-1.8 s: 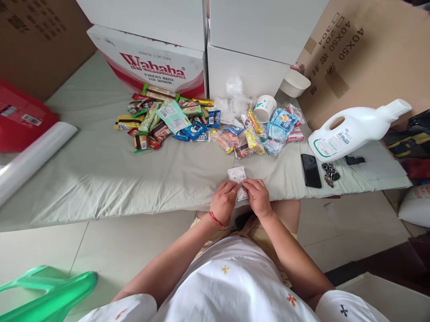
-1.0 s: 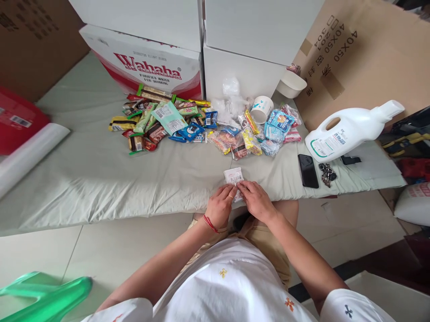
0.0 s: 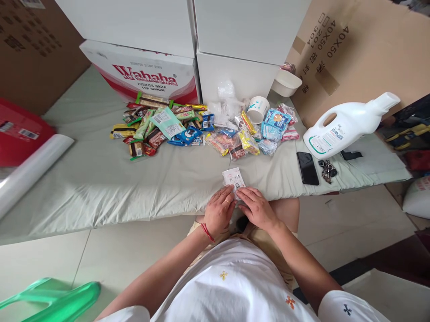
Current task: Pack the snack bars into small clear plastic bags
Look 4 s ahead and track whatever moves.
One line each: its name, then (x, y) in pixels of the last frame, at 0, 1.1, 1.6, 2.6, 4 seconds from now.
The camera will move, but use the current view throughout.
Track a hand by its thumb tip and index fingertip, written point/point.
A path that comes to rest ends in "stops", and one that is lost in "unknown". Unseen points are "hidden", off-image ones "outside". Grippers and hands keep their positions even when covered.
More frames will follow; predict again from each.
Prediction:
white wrapped snack packet: (234, 181) (233, 180) (233, 185) (285, 117) (288, 96)
bunch of light blue snack packets: (274, 128) (274, 128) (274, 128) (274, 128) (278, 117)
left hand: (234, 201)/(237, 195) (230, 200)/(239, 179) (237, 190)/(238, 187) (190, 192)/(192, 189) unknown
right hand: (241, 205)/(233, 192) (236, 197)/(229, 185) (243, 193)/(241, 178) (277, 125)/(292, 113) (278, 117)/(287, 98)

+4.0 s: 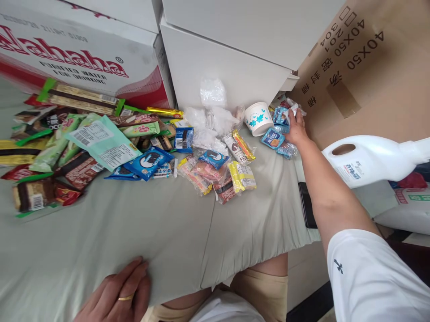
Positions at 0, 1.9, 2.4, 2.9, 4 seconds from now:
bunch of light blue snack packets: (279, 133) (284, 122) (282, 114) stops
white paper cup with blue pattern: (259, 118) (267, 121) (267, 121) (268, 122) (308, 74)
right hand: (278, 132)/(291, 110) (273, 135)/(284, 128) (273, 129)/(284, 120) (287, 129)/(286, 120) (312, 95)/(318, 82)

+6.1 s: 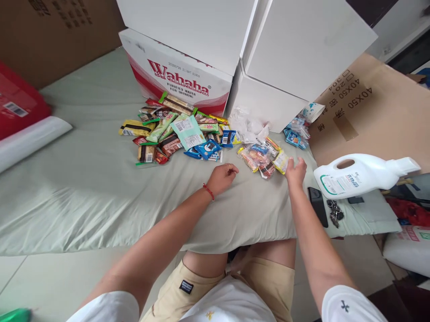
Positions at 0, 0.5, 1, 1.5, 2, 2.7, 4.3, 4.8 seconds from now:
bunch of colorful wrapped snacks: (263, 158) (269, 155) (277, 151) (278, 151) (273, 158) stops
clear plastic bag: hidden hidden hidden (261, 147) (257, 161) (236, 168) (245, 173) (266, 166)
folded clear plastic bag: hidden hidden hidden hidden hidden hidden (234, 181) (236, 159)
left hand: (234, 174)/(238, 175) (234, 176)/(239, 177) (234, 176)/(240, 177) (234, 175)/(240, 177) (238, 164)/(236, 169) (233, 158)/(230, 168) (235, 160)/(237, 162) (245, 150)/(240, 146)
right hand: (286, 159)/(291, 158) (272, 164)/(280, 152) (257, 161)/(256, 154) (262, 154)/(261, 150) (257, 165)/(257, 165) (242, 171)/(242, 169) (255, 170)/(257, 167) (272, 171)/(274, 165)

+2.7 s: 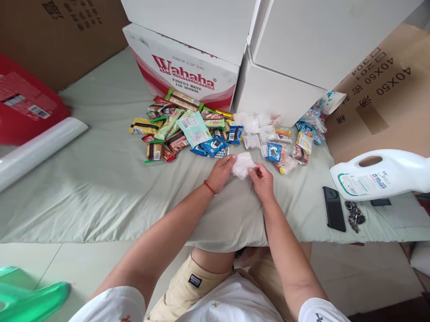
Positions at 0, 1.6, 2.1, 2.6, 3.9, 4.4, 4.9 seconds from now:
clear plastic bag: (243, 165) (253, 171) (275, 163) (265, 170) (241, 181) (243, 171) (246, 170)
folded clear plastic bag: hidden (241, 179) (242, 156) (244, 120) stops
brown and white wrapped snack: hidden hidden hidden hidden (253, 144) (259, 165) (308, 158)
left hand: (239, 155)/(237, 165) (240, 157)/(244, 159) (252, 147)/(247, 142) unknown
right hand: (249, 168)/(249, 166) (263, 167)/(265, 165) (282, 168)/(284, 162) (282, 166)/(281, 161) (264, 164)/(261, 164) (263, 167)/(260, 165) (316, 150)/(312, 154)

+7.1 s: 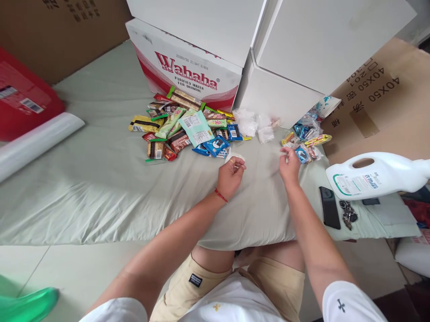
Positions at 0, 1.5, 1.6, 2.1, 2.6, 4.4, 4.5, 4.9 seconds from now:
clear plastic bag: (236, 158) (240, 166) (242, 165) (245, 166) (251, 162) (250, 169) stops
left hand: (246, 167)/(244, 165) (248, 160)/(240, 166) (247, 161)/(241, 166) (233, 158)/(227, 157) (256, 176)/(249, 161) (238, 151)/(242, 168) (237, 150)/(244, 166) (244, 159)/(238, 163)
right hand: (283, 156)/(281, 148) (246, 168)/(245, 157) (249, 164)/(247, 158) (266, 157)/(265, 162) (268, 155)/(269, 161) (266, 161)/(265, 161) (263, 164)/(262, 164) (269, 175)/(267, 174)

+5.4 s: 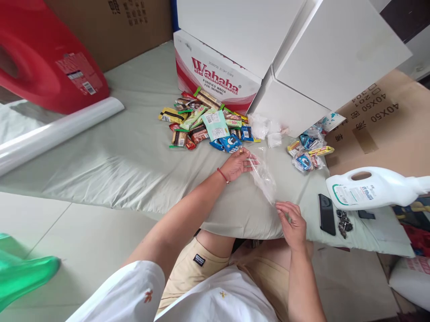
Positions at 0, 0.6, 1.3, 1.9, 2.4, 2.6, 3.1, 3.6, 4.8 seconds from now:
clear plastic bag: (263, 175) (262, 169) (265, 185) (258, 181) (256, 179) (257, 181) (259, 180) (265, 181) (251, 185)
left hand: (254, 151)/(247, 155) (246, 147)/(240, 152) (247, 150)/(241, 151) (253, 155)/(246, 156) (255, 154)/(248, 157) (254, 155)/(248, 158) (255, 150)/(249, 152) (251, 190)/(247, 204) (235, 163)/(235, 165)
right hand: (280, 209)/(277, 206) (248, 182)/(251, 181) (271, 213)/(273, 214) (255, 190)/(268, 175) (255, 184)/(262, 179) (261, 182)/(259, 183) (266, 183)/(265, 181) (276, 179)/(275, 181) (274, 179)/(274, 174)

